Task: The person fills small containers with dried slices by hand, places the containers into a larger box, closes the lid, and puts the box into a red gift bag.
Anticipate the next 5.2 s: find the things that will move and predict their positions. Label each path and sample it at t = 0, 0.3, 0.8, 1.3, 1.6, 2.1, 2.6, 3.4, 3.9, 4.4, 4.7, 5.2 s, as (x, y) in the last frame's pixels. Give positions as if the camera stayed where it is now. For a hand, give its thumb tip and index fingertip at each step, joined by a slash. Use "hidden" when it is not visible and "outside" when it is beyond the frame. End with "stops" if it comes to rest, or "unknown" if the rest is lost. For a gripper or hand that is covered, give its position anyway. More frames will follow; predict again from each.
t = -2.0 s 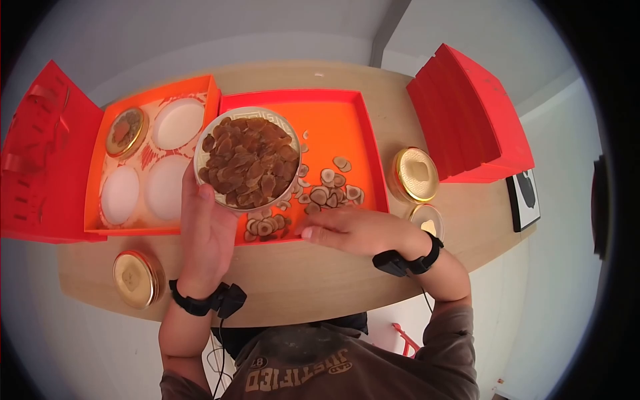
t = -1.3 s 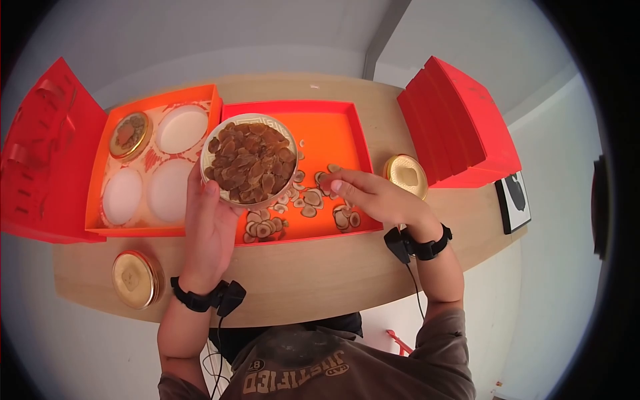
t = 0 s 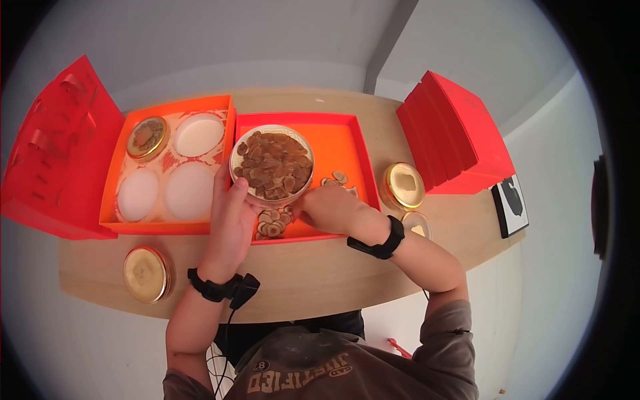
round gold-rimmed container of dried slices: (272, 165) (272, 166) (273, 167) (271, 166) (268, 166) (264, 162) (263, 162) (265, 162) (268, 164) (280, 172) (287, 177) (290, 179)
right hand: (305, 217)/(299, 217) (302, 217)/(299, 216) (309, 216)/(310, 213) (319, 155)/(316, 149) (332, 142)/(329, 141) (286, 217)/(263, 204) (305, 196)/(296, 196) (317, 194)/(312, 187) (313, 203)/(313, 199) (339, 161)/(340, 158) (333, 151)/(330, 148) (327, 156)/(321, 151)

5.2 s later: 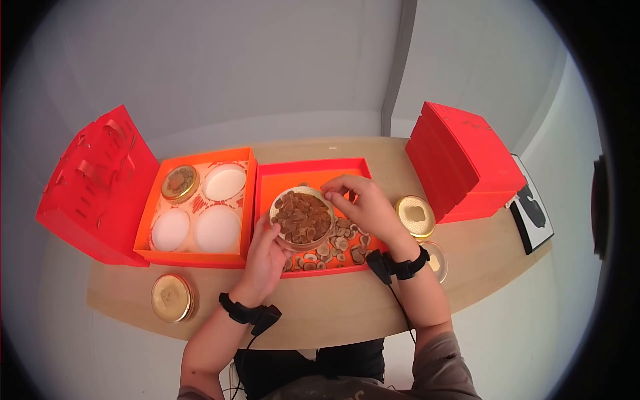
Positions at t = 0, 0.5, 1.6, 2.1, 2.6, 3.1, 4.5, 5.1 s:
right hand: (331, 194)/(327, 190) (325, 203)/(321, 197) (319, 216)/(311, 210) (314, 220)/(304, 207) (327, 204)/(321, 201) (327, 209)/(318, 206) (316, 218)/(305, 209) (325, 206)/(321, 204)

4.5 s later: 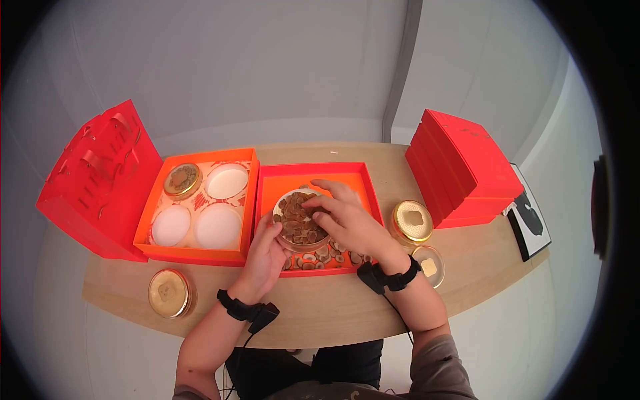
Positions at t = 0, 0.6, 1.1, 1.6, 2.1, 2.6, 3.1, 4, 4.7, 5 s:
round gold-rimmed container of dried slices: (302, 218) (304, 220) (305, 221) (302, 218) (301, 218) (301, 218) (289, 209) (280, 204) (279, 202) (276, 200)
right hand: (317, 217)/(307, 208) (326, 206)/(322, 204) (317, 219)/(308, 208) (314, 222)/(310, 219) (313, 224)/(303, 220) (317, 216)/(309, 207) (332, 230)/(324, 223) (325, 239)/(321, 239) (292, 266)/(289, 266) (284, 257)/(279, 257)

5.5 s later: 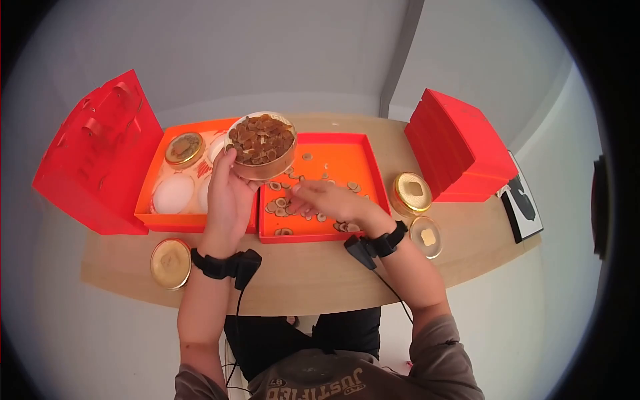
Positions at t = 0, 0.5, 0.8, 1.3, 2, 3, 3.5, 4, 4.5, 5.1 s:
round gold-rimmed container of dried slices: (261, 144) (253, 150) (255, 150) (255, 151) (296, 173) (367, 165) stops
left hand: (228, 150)/(245, 139) (222, 157)/(236, 144) (222, 157)/(238, 144) (224, 158)/(237, 146) (268, 173)/(281, 163) (295, 194)/(302, 166) (272, 204)/(281, 186) (282, 196)/(286, 180) (298, 201)/(302, 188) (287, 184)/(289, 182)
right hand: (293, 191)/(289, 200) (285, 189)/(281, 202) (269, 205)/(270, 215) (299, 217)/(300, 209) (326, 153)/(331, 146) (395, 163)/(385, 160) stops

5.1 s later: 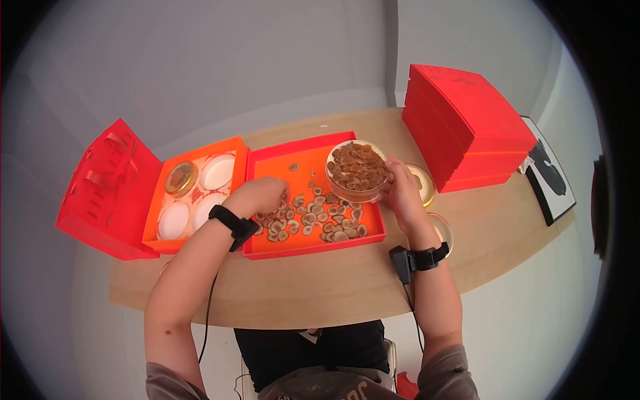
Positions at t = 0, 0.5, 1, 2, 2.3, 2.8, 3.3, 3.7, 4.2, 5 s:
left hand: (279, 201)/(283, 198) (288, 224)/(298, 201) (304, 210)/(311, 197) (332, 223)/(338, 211) (315, 213)/(319, 203) (328, 234)/(339, 222) (342, 233)/(354, 224) (326, 208)/(326, 201) (317, 193)/(314, 186) (291, 279)/(287, 265)

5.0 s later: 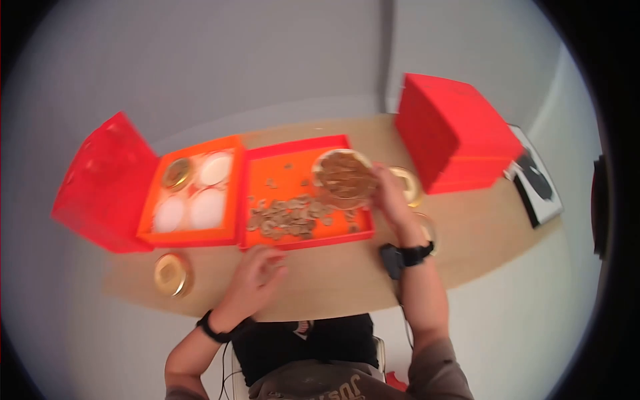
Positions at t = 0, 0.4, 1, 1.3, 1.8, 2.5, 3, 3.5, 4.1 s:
round gold-rimmed container of dried slices: (345, 177) (305, 238) (306, 281) (303, 281) (301, 281) (301, 281) (297, 281) stops
clear round lid with gold label: (424, 230) (424, 230) (424, 230) (424, 230) (424, 230) (420, 237) (333, 278) (312, 277) hidden
left hand: (285, 270)/(282, 256) (268, 293)/(253, 266) (301, 313)/(273, 265) (301, 312)/(276, 266) (302, 310)/(281, 266) (299, 310)/(279, 268) (284, 299)/(268, 268) (274, 296)/(265, 271) (275, 296)/(269, 276)
right hand: (375, 169)/(368, 168) (342, 223)/(331, 213) (336, 277)/(331, 262) (330, 276)/(329, 262) (345, 272)/(349, 254) (401, 258)/(421, 219) (318, 313)/(320, 261) (295, 312)/(292, 261) unknown

